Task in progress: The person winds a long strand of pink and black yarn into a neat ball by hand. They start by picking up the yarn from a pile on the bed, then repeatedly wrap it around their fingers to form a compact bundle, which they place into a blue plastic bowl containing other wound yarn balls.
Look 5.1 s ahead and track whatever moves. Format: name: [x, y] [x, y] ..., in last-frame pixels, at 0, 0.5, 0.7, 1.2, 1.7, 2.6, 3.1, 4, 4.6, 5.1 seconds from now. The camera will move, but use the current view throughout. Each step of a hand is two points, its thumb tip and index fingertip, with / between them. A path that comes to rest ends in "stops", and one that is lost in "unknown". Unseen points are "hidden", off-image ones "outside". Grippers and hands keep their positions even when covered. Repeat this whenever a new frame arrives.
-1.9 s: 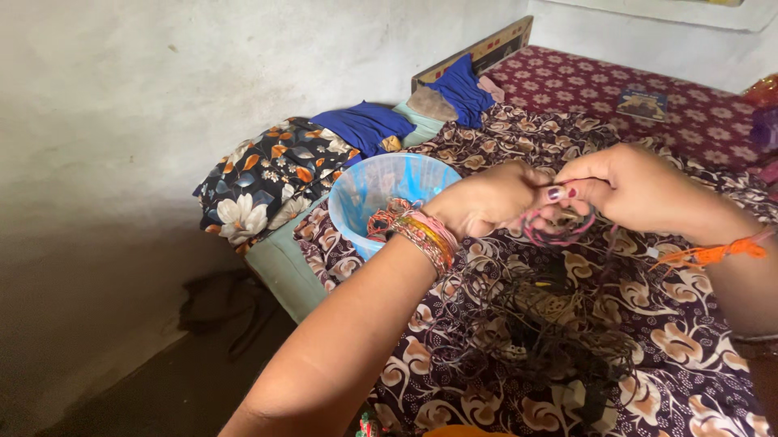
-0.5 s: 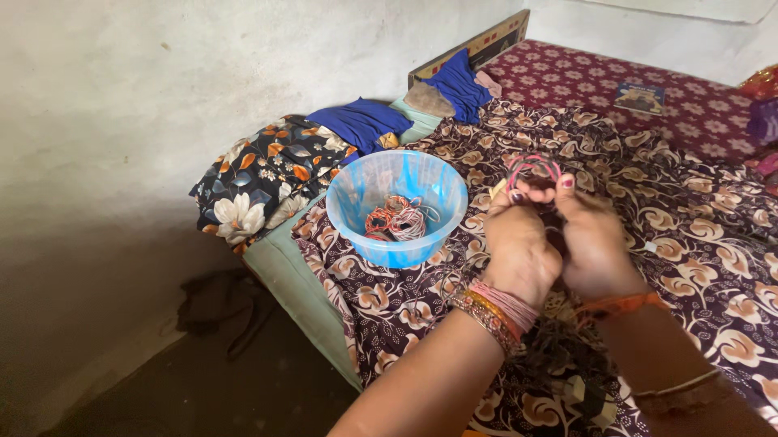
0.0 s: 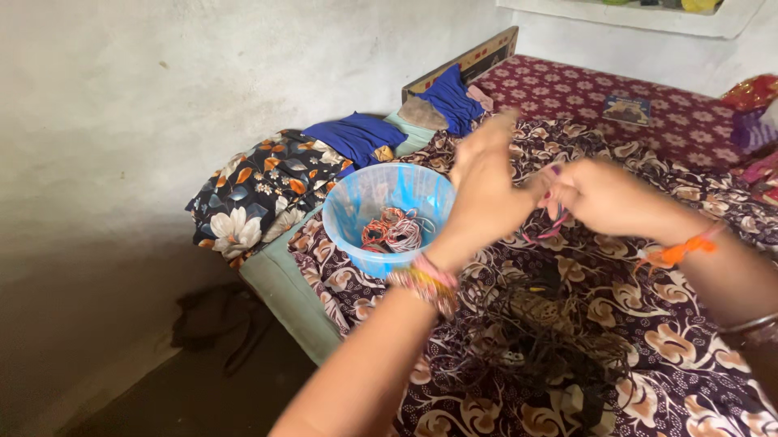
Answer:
pink and black twisted cord coil: [550, 211] [564, 168] [569, 104] [586, 54] [628, 80] [584, 260] [506, 245] [475, 234] [496, 233] [481, 227]
left hand: [539, 176]/[513, 122] [549, 155]/[575, 139] [545, 89]/[580, 80] [551, 48]/[581, 25] [606, 92]/[611, 65] [566, 232]/[577, 242] [489, 256]/[492, 246] [483, 223]/[487, 213] [497, 234]/[495, 227] [472, 203]/[471, 220]
right hand: [552, 191]/[550, 204] [562, 139]/[541, 125] [584, 77]/[575, 66] [672, 28]/[646, 41] [683, 69]/[665, 56] [596, 240]/[578, 220] [535, 237]/[530, 238] [484, 236]/[475, 228] [493, 220]/[483, 210] [521, 243]/[520, 252]

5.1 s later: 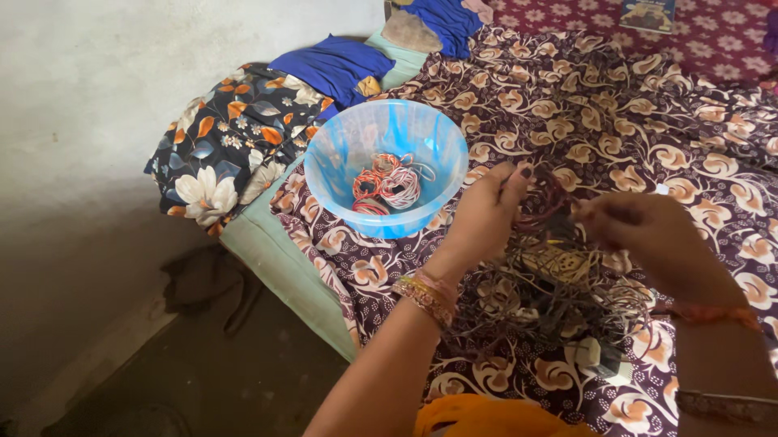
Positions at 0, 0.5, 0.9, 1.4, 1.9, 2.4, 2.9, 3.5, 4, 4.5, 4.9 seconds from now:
pink and black twisted cord coil: [535, 199] [515, 174] [531, 167] [577, 216] [572, 200] [556, 162] [569, 168] [577, 174] [579, 185] [593, 207] [580, 224]
left hand: [528, 172]/[522, 191] [496, 164]/[508, 176] [514, 175]/[523, 178] [561, 176]/[577, 203] [553, 184]/[559, 183] [527, 162]/[538, 159] [547, 174]/[558, 177] [562, 189]/[568, 186] [575, 191]/[500, 161] [598, 207]/[590, 191] [561, 217]/[564, 209]
right hand: [589, 219]/[581, 227] [545, 196]/[542, 176] [557, 181]/[555, 154] [588, 198]/[563, 196] [601, 176]/[600, 181] [625, 170]/[621, 190] [617, 173]/[603, 176] [623, 166]/[596, 175] [599, 174]/[578, 154] [619, 199]/[571, 182] [585, 213]/[578, 202]

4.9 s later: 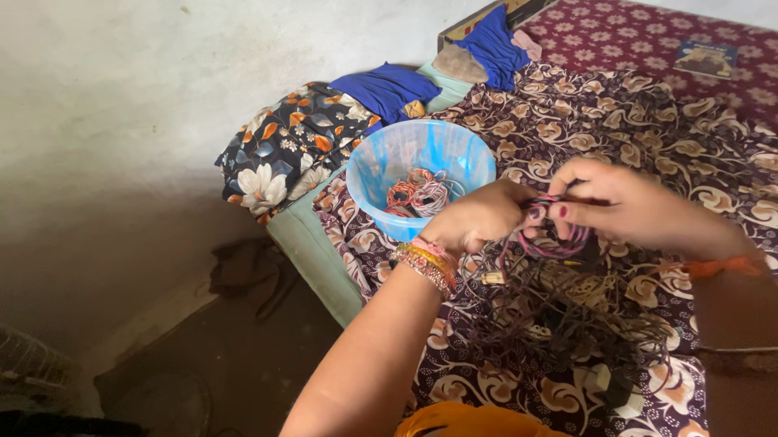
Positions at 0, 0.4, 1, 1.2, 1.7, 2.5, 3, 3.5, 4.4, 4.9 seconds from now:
pink and black twisted cord coil: [553, 226] [535, 196] [544, 190] [545, 196] [546, 220] [545, 256] [529, 232] [522, 228] [497, 197] [519, 204]
left hand: [535, 216]/[542, 212] [520, 195]/[525, 191] [533, 202]/[527, 196] [539, 211]/[534, 205] [545, 234]/[529, 210] [550, 248]/[562, 200] [530, 213]/[503, 155] [524, 214]/[533, 196] [479, 190]/[481, 180] [518, 213]/[486, 198]
right hand: [556, 214]/[554, 207] [597, 206]/[587, 215] [572, 202]/[550, 192] [568, 208]/[548, 209] [558, 207]/[558, 214] [561, 238]/[562, 238] [545, 204]/[539, 204] [534, 195]/[538, 201] [536, 201]/[509, 192] [538, 198]/[523, 205]

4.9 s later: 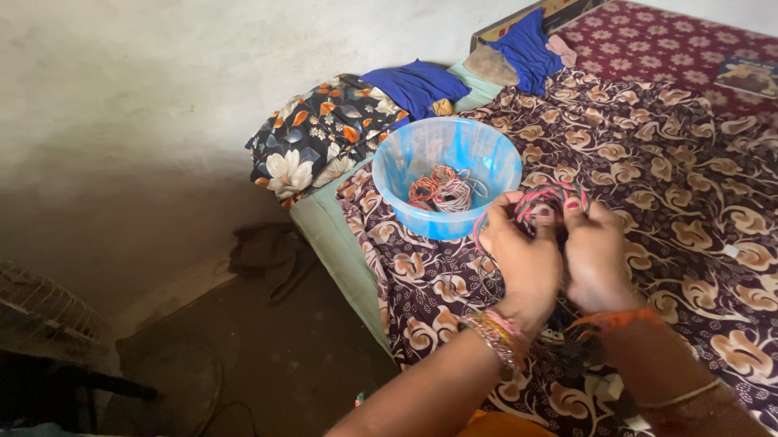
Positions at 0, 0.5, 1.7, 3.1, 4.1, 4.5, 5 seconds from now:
pink and black twisted cord coil: [551, 205] [560, 247] [561, 210] [572, 246] [592, 263] [568, 227] [599, 216]
left hand: [549, 213]/[518, 197] [607, 224]/[580, 165] [547, 174]/[554, 182] [524, 163]/[572, 220] [624, 213]/[609, 238] [562, 166]/[556, 203] [554, 179]/[573, 197]
right hand: [571, 200]/[555, 207] [573, 220]/[568, 232] [648, 216]/[627, 224] [583, 218]/[567, 218] [662, 240]/[659, 250] [667, 264]/[652, 281] [621, 251]/[602, 252]

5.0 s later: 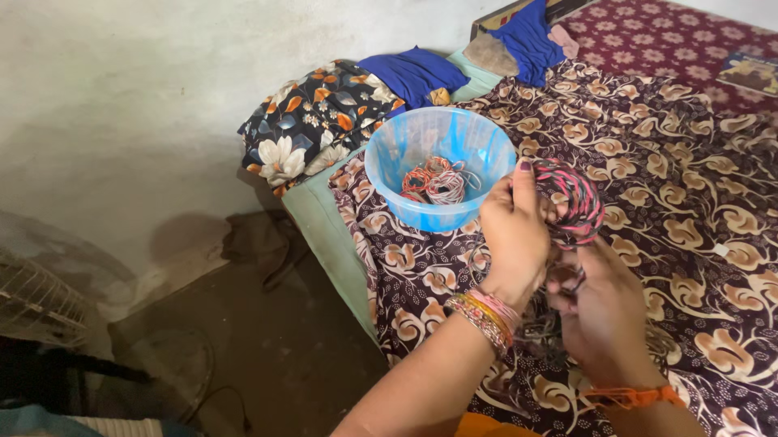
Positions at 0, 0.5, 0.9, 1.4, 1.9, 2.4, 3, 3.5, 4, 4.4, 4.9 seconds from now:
pink and black twisted cord coil: [564, 204] [555, 206] [592, 215] [594, 249] [599, 262] [592, 227] [585, 202] [592, 214] [601, 224] [608, 255] [608, 258]
left hand: [522, 167]/[540, 185] [516, 188]/[534, 195] [555, 214]/[572, 201] [578, 173]/[614, 220] [642, 223]/[608, 250] [608, 183]/[593, 206] [537, 174]/[561, 196] [546, 209]/[569, 200] [574, 234]/[591, 237] [636, 273]/[614, 180] [643, 260]/[623, 224]
right hand: [583, 239]/[567, 240] [599, 229]/[560, 235] [608, 225]/[587, 217] [600, 222]/[582, 218] [650, 239]/[634, 196] [665, 240]/[644, 241] [622, 246]/[604, 217] [618, 241]/[616, 230] [610, 232]/[610, 213] [633, 247]/[619, 212] [655, 259]/[616, 222]

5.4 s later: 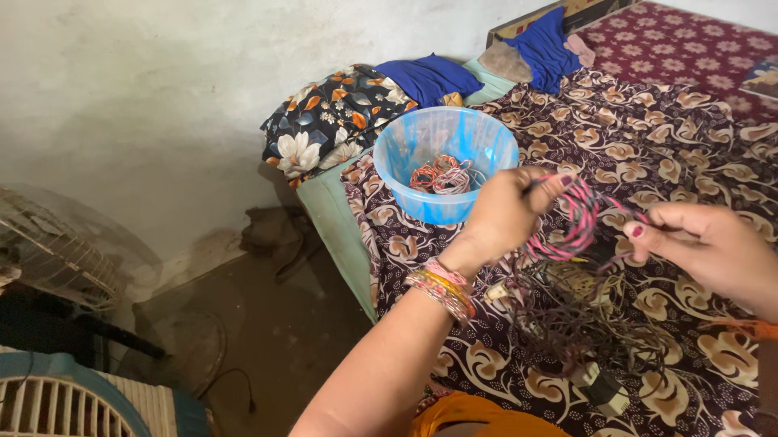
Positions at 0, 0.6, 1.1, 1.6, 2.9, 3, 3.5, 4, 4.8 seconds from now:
pink and black twisted cord coil: [560, 218] [569, 185] [554, 166] [523, 159] [486, 177] [490, 178] [488, 179] [489, 184] [488, 169]
left hand: [566, 184]/[556, 192] [545, 151]/[552, 153] [525, 139]/[538, 136] [492, 144]/[498, 142] [482, 178]/[484, 151] [484, 173]/[488, 152] [486, 161]/[490, 157] [487, 175]/[489, 161] [474, 140]/[480, 144]
right hand: [631, 232]/[638, 250] [621, 209]/[593, 215] [616, 200]/[551, 181] [543, 175]/[523, 175] [484, 170]/[472, 161] [486, 172]/[475, 151] [503, 160]/[505, 139] [504, 170]/[503, 163] [521, 195]/[514, 211]

